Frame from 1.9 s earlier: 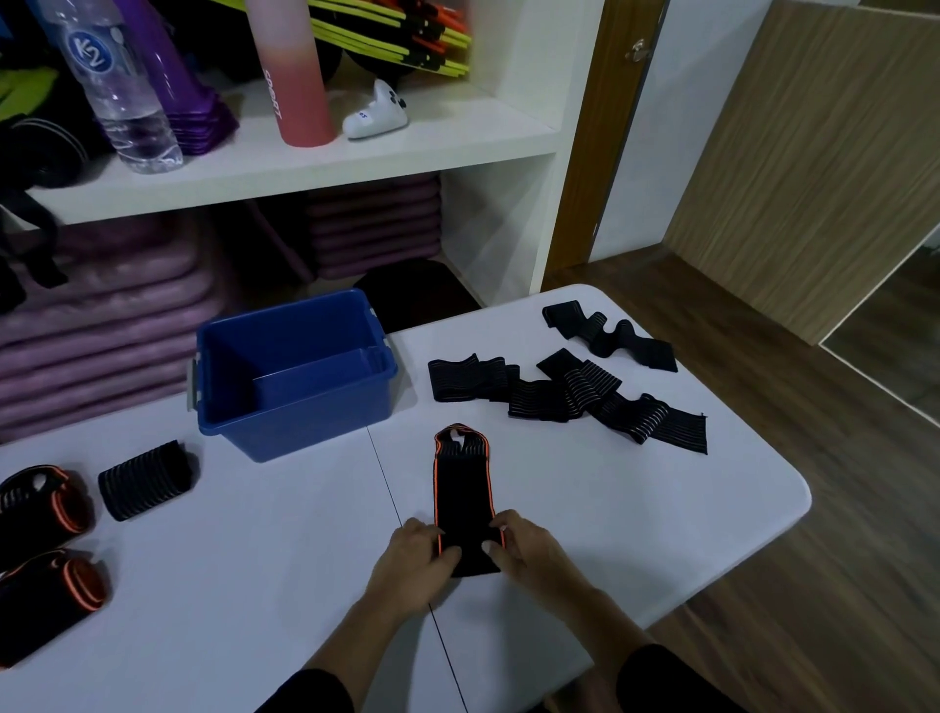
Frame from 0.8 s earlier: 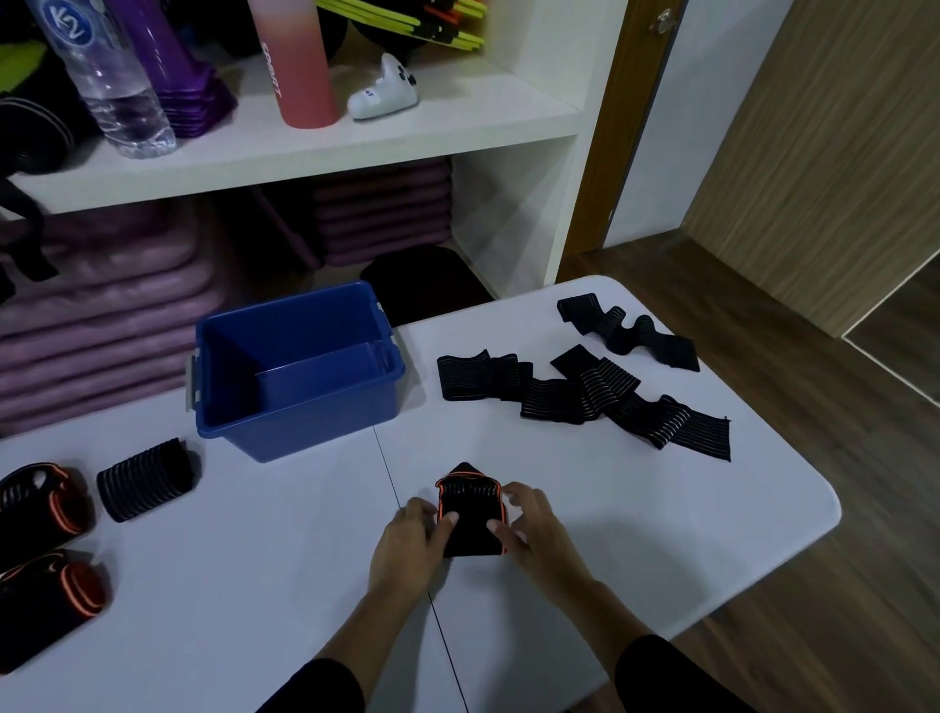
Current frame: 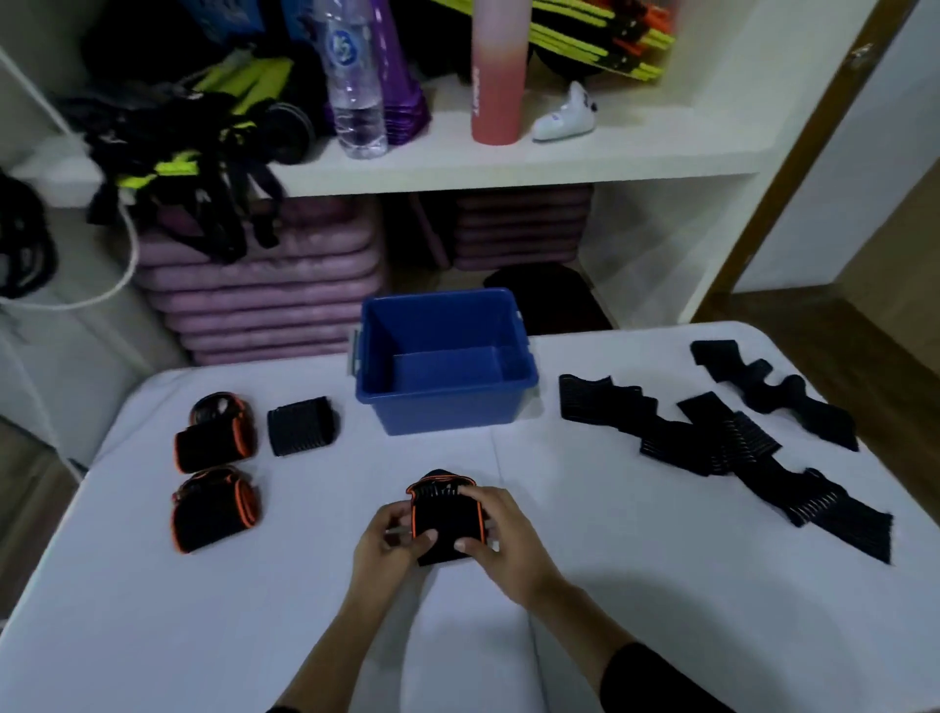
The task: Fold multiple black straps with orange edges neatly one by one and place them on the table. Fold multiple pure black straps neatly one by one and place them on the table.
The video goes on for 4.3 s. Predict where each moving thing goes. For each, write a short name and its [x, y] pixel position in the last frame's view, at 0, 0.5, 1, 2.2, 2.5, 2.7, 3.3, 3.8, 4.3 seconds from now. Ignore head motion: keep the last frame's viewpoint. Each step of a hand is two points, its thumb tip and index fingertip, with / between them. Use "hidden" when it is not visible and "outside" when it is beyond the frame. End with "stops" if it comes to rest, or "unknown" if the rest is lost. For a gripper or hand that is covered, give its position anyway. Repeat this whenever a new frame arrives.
black strap with orange edges: [445, 519] [78, 620] [27, 638] [510, 471] stops
black striped elastic strap: [605, 403] [605, 403] [605, 403] [605, 403] [605, 403] [605, 403] [624, 413] [653, 412] [810, 314]
black striped elastic strap: [702, 444] [702, 444] [702, 444] [702, 444] [687, 461] [678, 470] [653, 472] [669, 451] [738, 368]
left hand: [437, 535]/[421, 511] [209, 615]/[197, 596] [199, 607]/[188, 589] [611, 487]/[615, 475] [619, 448]/[642, 433] [609, 429]/[619, 415] [605, 395]/[606, 368] [639, 395]/[641, 391] [793, 240]/[809, 229]
right hand: [458, 541]/[458, 488] [245, 609]/[236, 555] [236, 606]/[228, 561] [690, 491]/[689, 472] [660, 445]/[664, 419] [640, 466]/[655, 430] [691, 430]/[677, 415] [723, 401]/[722, 396] [890, 213]/[848, 221]

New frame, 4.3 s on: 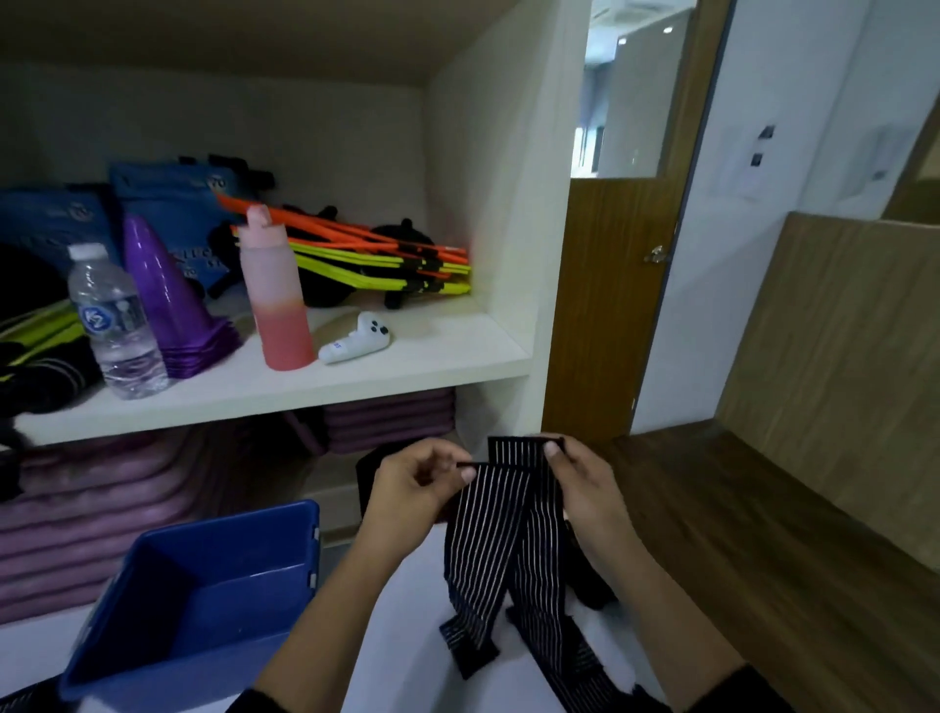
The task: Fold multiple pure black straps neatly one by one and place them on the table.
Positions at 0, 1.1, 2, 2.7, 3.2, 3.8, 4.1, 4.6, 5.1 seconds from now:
black striped elastic strap: [482, 556] [474, 487] [420, 484] [427, 646] outside [428, 645] [430, 653] [431, 682] outside
black striped elastic strap: [540, 566] [480, 479] [421, 484] [428, 641] outside [439, 674] [439, 692] outside outside
left hand: [471, 474]/[472, 467] [456, 379]/[461, 401] [394, 377]/[398, 381] outside outside [410, 583]/[404, 556] [420, 569]/[410, 550] [384, 635]/[397, 616] outside
right hand: [546, 442]/[522, 448] [488, 359]/[479, 340] [432, 384]/[435, 384] outside outside [449, 573]/[460, 561] [447, 555]/[444, 549] [457, 633]/[459, 614] outside/[454, 700]

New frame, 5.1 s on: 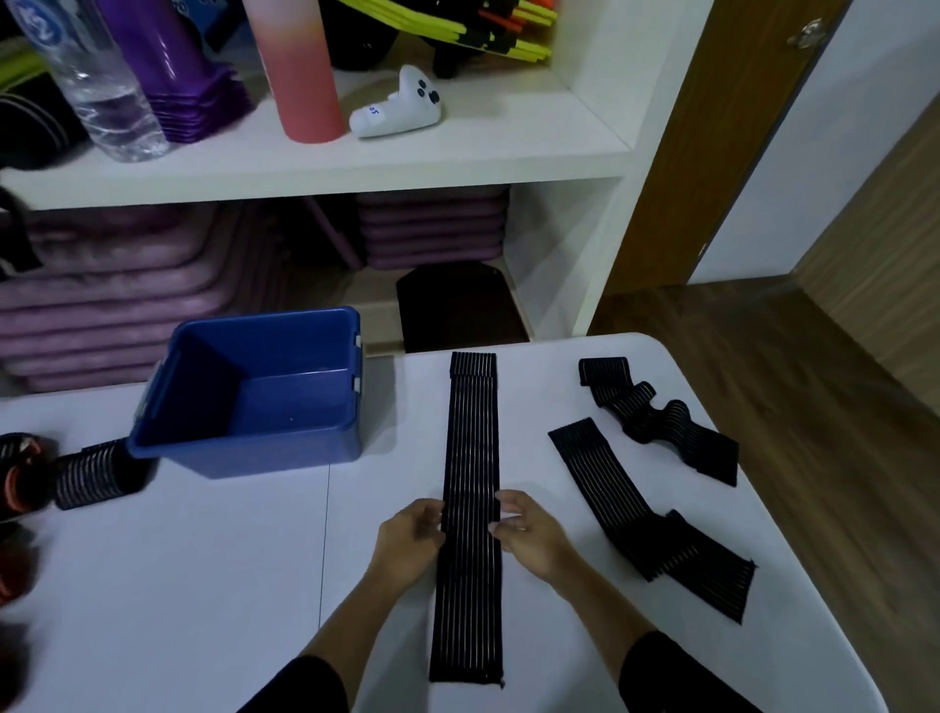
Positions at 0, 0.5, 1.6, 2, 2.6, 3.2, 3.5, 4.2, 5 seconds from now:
left hand: [432, 534]/[448, 510] [457, 697]/[463, 623] [444, 600]/[443, 588] [441, 611]/[437, 580] [445, 622]/[461, 605] [454, 614]/[464, 565] [451, 638]/[458, 571] [460, 598]/[464, 558] [456, 585]/[468, 533]
right hand: [493, 526]/[493, 497] outside/[479, 628] [491, 606]/[496, 601] [488, 616]/[478, 578] [487, 619]/[490, 606] [492, 614]/[488, 573] [499, 619]/[487, 577] [493, 598]/[490, 565] [498, 582]/[493, 542]

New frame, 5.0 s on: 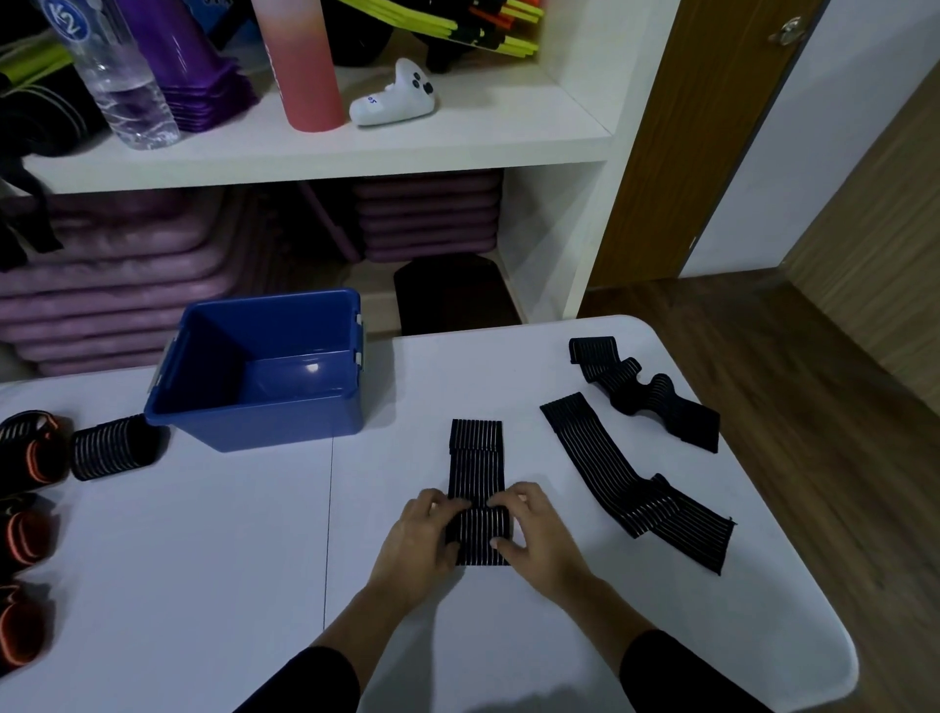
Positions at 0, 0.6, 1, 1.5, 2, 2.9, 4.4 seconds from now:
black striped elastic strap: [477, 494] [479, 501] [479, 498] [479, 510] [475, 514] [163, 552] [77, 516]
black striped elastic strap: [477, 494] [479, 501] [479, 498] [479, 510] [475, 514] [163, 552] [77, 516]
left hand: [453, 542]/[464, 496] [455, 522]/[454, 501] [469, 553]/[467, 499] [457, 499]/[450, 496] [452, 502]/[449, 506] [147, 550]/[144, 542] [172, 537]/[197, 522]
right hand: [493, 540]/[488, 504] [496, 520]/[496, 497] [497, 556]/[492, 510] [500, 497]/[503, 491] [481, 513]/[498, 478] [212, 538]/[210, 502] [270, 513]/[280, 488]

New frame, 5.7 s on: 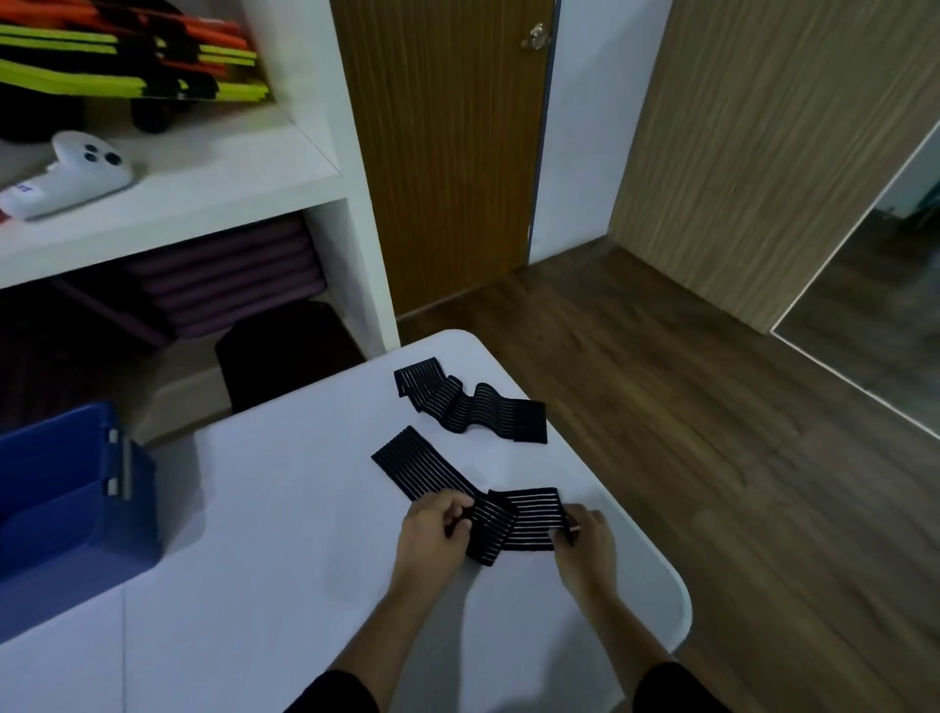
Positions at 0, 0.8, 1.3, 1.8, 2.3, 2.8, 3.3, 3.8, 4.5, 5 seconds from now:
black striped elastic strap: [479, 515] [488, 496] [440, 469] [431, 470] [412, 411] [318, 394] [190, 437] [81, 377] [112, 270] [224, 519]
black striped elastic strap: [470, 406] [470, 406] [469, 406] [465, 409] [475, 336] [360, 361] [208, 433] [102, 374] [121, 270] [227, 519]
left hand: [462, 523]/[474, 505] [485, 461]/[479, 467] [427, 437]/[428, 434] [413, 438]/[415, 436] [390, 346]/[389, 344] [279, 258]/[262, 240] [107, 248]/[91, 225] outside [2, 158]/[19, 157] [221, 596]/[204, 613]
right hand: [561, 531]/[558, 511] [556, 467]/[560, 456] [524, 429]/[543, 422] [517, 430]/[537, 420] [498, 292]/[485, 287] [367, 203]/[316, 221] [116, 241]/[101, 211] [17, 123]/outside [69, 135]/[95, 109] [287, 589]/[284, 566]

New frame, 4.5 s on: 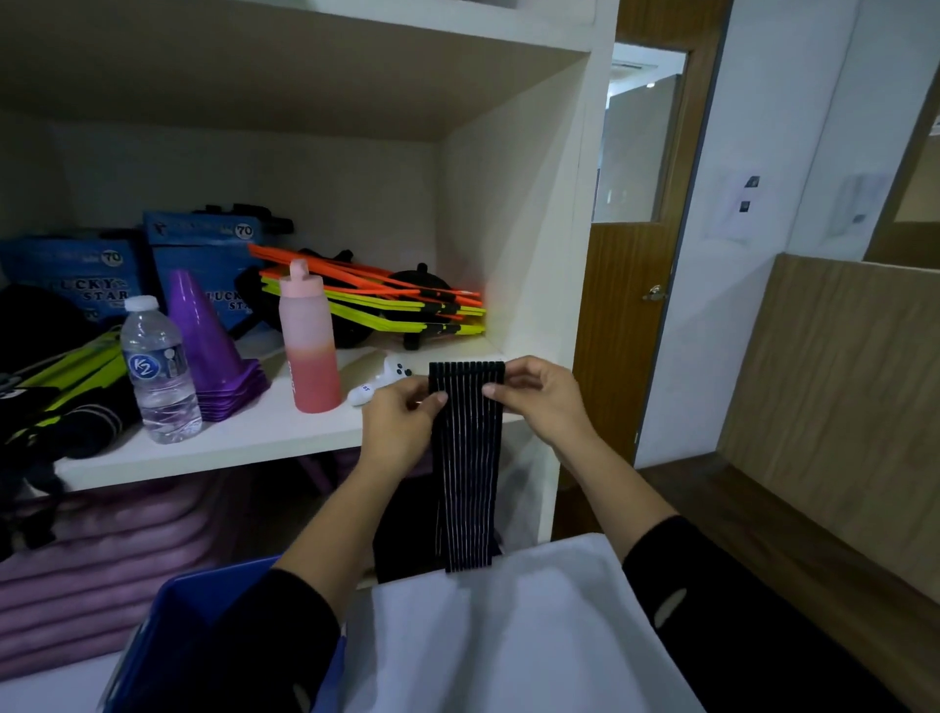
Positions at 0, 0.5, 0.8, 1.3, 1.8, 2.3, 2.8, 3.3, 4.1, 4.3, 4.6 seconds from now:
black striped elastic strap: [466, 465] [462, 690] outside outside outside outside outside outside outside outside outside
black striped elastic strap: [468, 465] [465, 691] outside outside outside outside outside outside outside outside outside
left hand: [440, 397]/[445, 396] outside outside outside [447, 658]/[429, 628] [456, 628]/[449, 603] outside outside outside outside outside
right hand: [483, 391]/[495, 377] outside outside outside [488, 669]/[504, 645] [484, 638]/[494, 614] outside outside outside outside outside

